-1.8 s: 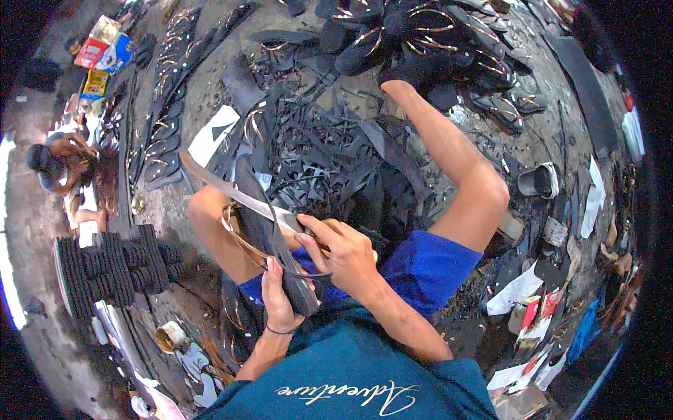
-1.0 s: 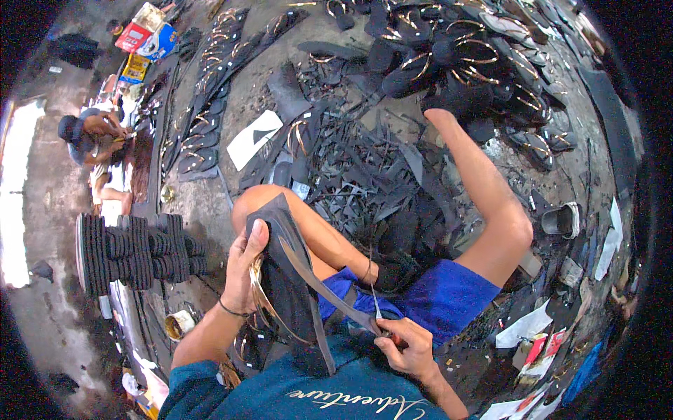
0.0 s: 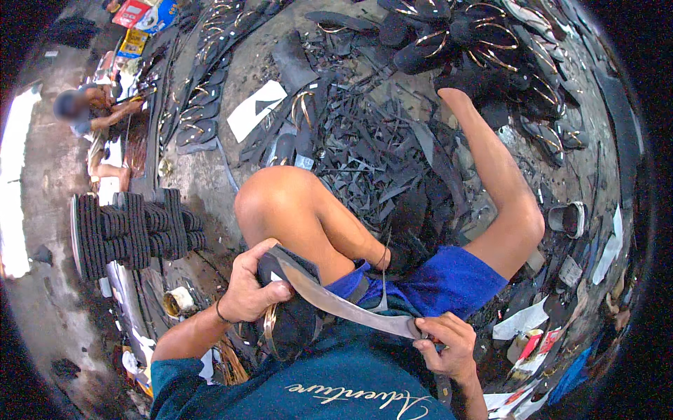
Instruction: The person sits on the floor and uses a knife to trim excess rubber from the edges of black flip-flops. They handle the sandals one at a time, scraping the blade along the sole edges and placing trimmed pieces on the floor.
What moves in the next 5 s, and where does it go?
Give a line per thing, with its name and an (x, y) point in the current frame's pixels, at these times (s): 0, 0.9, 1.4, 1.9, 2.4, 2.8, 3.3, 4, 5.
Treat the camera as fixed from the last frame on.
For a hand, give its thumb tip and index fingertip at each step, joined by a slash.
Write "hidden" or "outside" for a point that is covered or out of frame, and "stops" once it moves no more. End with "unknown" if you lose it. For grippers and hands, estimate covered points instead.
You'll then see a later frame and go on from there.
long curved knife: (357, 314) (359, 283) (560, 86) hidden hidden hidden hidden hidden hidden
black flip-flop with gold straps: (290, 304) (332, 335) (501, 3) hidden hidden hidden hidden hidden hidden
narrow rubber strip of flip-flops: (213, 52) (213, 52) (213, 52) (213, 52) (213, 52) (213, 52) (179, 83) (265, 106) (268, 95)
wide rubber sheet of flip-flops: (203, 79) (203, 79) (203, 79) (203, 79) (203, 79) (203, 79) (203, 79) (203, 79) (282, 10)
left hand: (292, 290)/(291, 258) (357, 347)/(360, 318) (210, 120)/(228, 91) (266, 206)/(260, 200) (260, 204)/(249, 203) (253, 197)/(241, 199) (259, 205)/(247, 207) (268, 209)/(244, 210) (240, 215)/(234, 206)
right hand: (413, 341)/(419, 323) (368, 296)/(358, 270) (545, 84)/(512, 93) (501, 276)/(505, 275) unknown

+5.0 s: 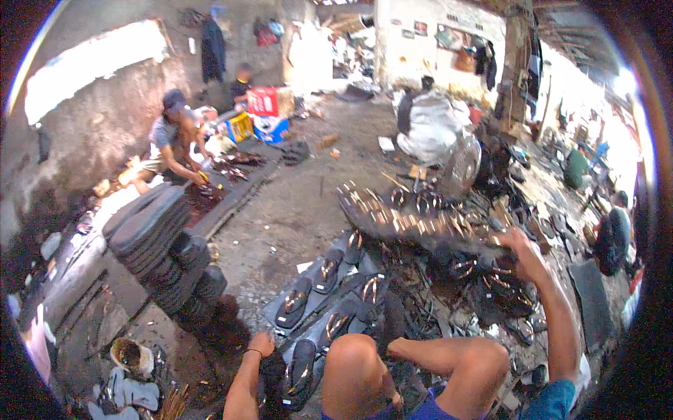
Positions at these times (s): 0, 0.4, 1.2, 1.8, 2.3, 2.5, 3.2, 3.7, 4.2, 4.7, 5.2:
wide rubber sheet of flip-flops: (426, 224) (438, 284) (422, 282) (441, 287) (438, 284) (437, 291) (439, 266) (432, 266) (464, 273) (479, 296) (539, 299)
left hand: (273, 340)/(269, 331) (464, 363)/(472, 341) (411, 362)/(395, 357) (401, 343)/(391, 338) (403, 313)/(390, 322) (403, 283)/(397, 287) (413, 301)/(402, 311) (400, 307)/(386, 324) (443, 337)/(427, 340) (431, 343)/(400, 338) (482, 298)/(476, 291)
right hand: (501, 265)/(490, 240) (512, 345)/(503, 331) (439, 327)/(442, 330) (461, 331)/(461, 330) (449, 354)/(457, 341) (461, 325)/(463, 325) (455, 332)/(459, 329) (447, 308)/(451, 313) (453, 258)/(481, 235) (476, 267)/(484, 266) (568, 267)/(567, 271)

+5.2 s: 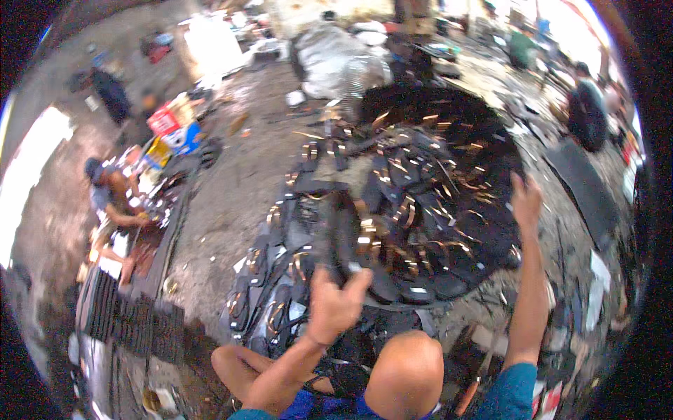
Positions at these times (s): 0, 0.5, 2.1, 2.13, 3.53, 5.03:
long curved knife: (478, 378) hidden hidden hidden hidden (392, 348)
wide rubber sheet of flip-flops: (478, 231) (467, 247) (451, 255) (451, 255) (453, 259) (459, 270)
black flip-flop with gold straps: hidden (393, 271) (365, 277) (365, 277) (375, 279) (387, 290)
left hand: (366, 272)/(359, 262) (398, 320)/(380, 296) (314, 183)/(279, 170) (303, 174)/(269, 164) (386, 304)/(386, 305) (367, 326)/(369, 340)
right hand: (514, 174)/(516, 176) (500, 330)/(514, 323) (443, 353)/(453, 341) (440, 355)/(450, 344) (482, 327)/(489, 320) (381, 373)/(391, 367)

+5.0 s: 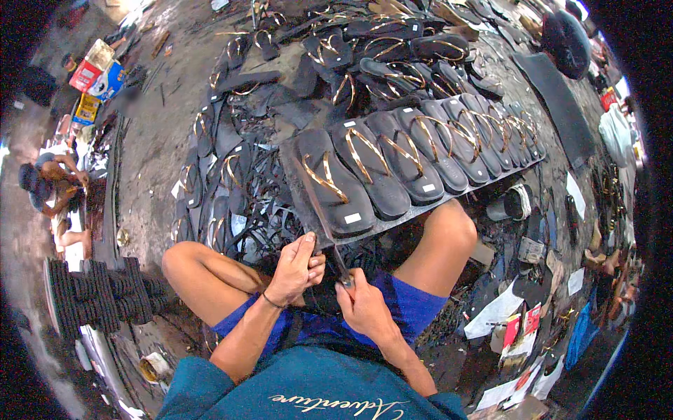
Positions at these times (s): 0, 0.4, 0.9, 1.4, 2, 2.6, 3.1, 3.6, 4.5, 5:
long curved knife: (339, 265) (308, 219) (276, 167) (425, 225) (384, 264) (355, 256) (323, 207) (294, 161) (357, 219) (285, 274)
wide rubber sheet of flip-flops: (421, 157) (423, 161) (416, 156) (438, 152) (413, 157) (418, 161) (431, 155) stops
black rubber offcut strip: (300, 194) (303, 199) (198, 224) hidden hidden hidden hidden hidden hidden hidden
black flip-flop with gold straps: (331, 184) (343, 188) (340, 187) (343, 175) (297, 188) (301, 201) (308, 217) (271, 260) (289, 303) (222, 297)
left hand: (311, 232)/(315, 250) (304, 241)/(312, 265) (209, 226)/(229, 238) (360, 217)/(369, 208) (312, 212)/(322, 217) (305, 227)/(317, 227) (307, 239)/(322, 238) (290, 308)/(293, 294) (281, 258)/(276, 252) (194, 244)/(197, 229)
right hand: (338, 290)/(349, 280) (314, 224)/(319, 215) (279, 195)/(288, 193) (395, 282)/(393, 268) (373, 324)/(382, 304) (353, 281)/(364, 273) (336, 236)/(334, 214) (292, 190)/(289, 195) (315, 295)/(315, 293) (342, 317)/(341, 299)

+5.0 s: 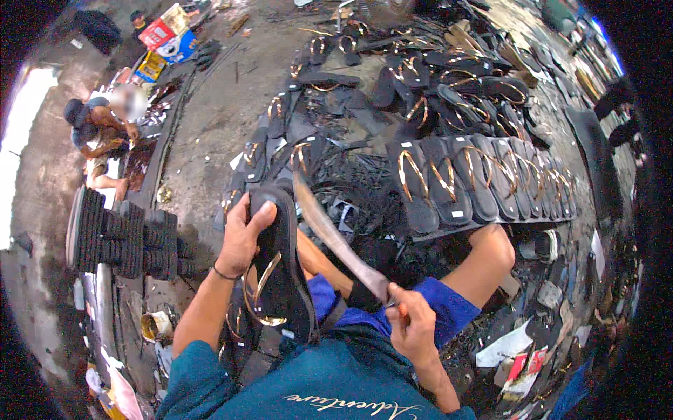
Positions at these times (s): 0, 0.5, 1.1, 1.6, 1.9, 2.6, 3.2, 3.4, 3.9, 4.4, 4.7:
long curved knife: (347, 255) (331, 289) (303, 264) (370, 215) (361, 201) (386, 256) (336, 272) (323, 250) (338, 179) (326, 297) (318, 261)
black flip-flop with gold straps: (279, 265) (277, 300) (306, 301) (319, 226) (354, 204) (311, 215) (304, 234) (304, 237) (307, 258) (285, 278) (296, 288)
left hand: (272, 205)/(274, 194) (283, 265)/(289, 253) (322, 301)/(328, 277) (311, 324)/(324, 274) (327, 198)/(346, 192) (314, 219)/(332, 221) (304, 249)/(322, 244) (307, 254)/(326, 256) (325, 307)/(324, 294) (260, 218)/(269, 210) (280, 241)/(277, 226)
right hand: (389, 306)/(394, 288) (378, 318)/(380, 297) (362, 287)/(360, 271) (392, 258)/(380, 222) (392, 271)/(409, 240) (404, 306)/(412, 289) (374, 319)/(380, 303) (361, 294)/(362, 275) (345, 213)/(343, 216) (363, 336)/(368, 316) (357, 308)/(363, 289)

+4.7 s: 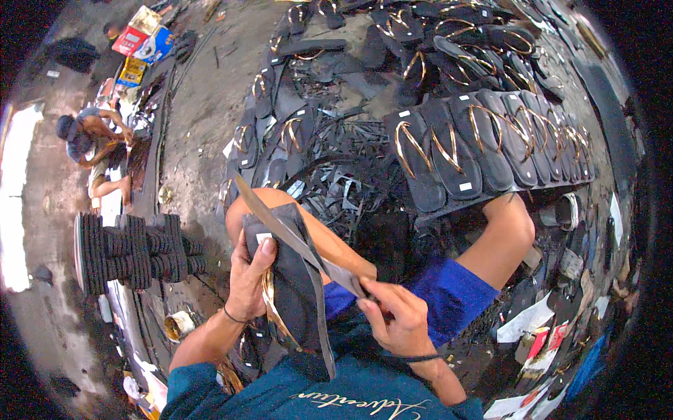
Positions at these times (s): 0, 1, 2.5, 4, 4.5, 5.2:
long curved knife: (313, 256) (319, 294) (355, 279) (456, 157) (488, 173) (431, 226)
black flip-flop with gold straps: (292, 289) (308, 325) (300, 248) (345, 262) (346, 252) (289, 254)
left hand: (267, 241)/(265, 221) (317, 325)/(323, 294) (320, 291)/(321, 271) (307, 299)/(290, 277) (295, 271)/(278, 240) (262, 268)/(293, 228)
right hand: (361, 304)/(366, 283) (382, 332)/(382, 308) (384, 322)/(389, 305) (405, 240)/(402, 215) (409, 252)/(421, 224) (356, 281)/(364, 276)

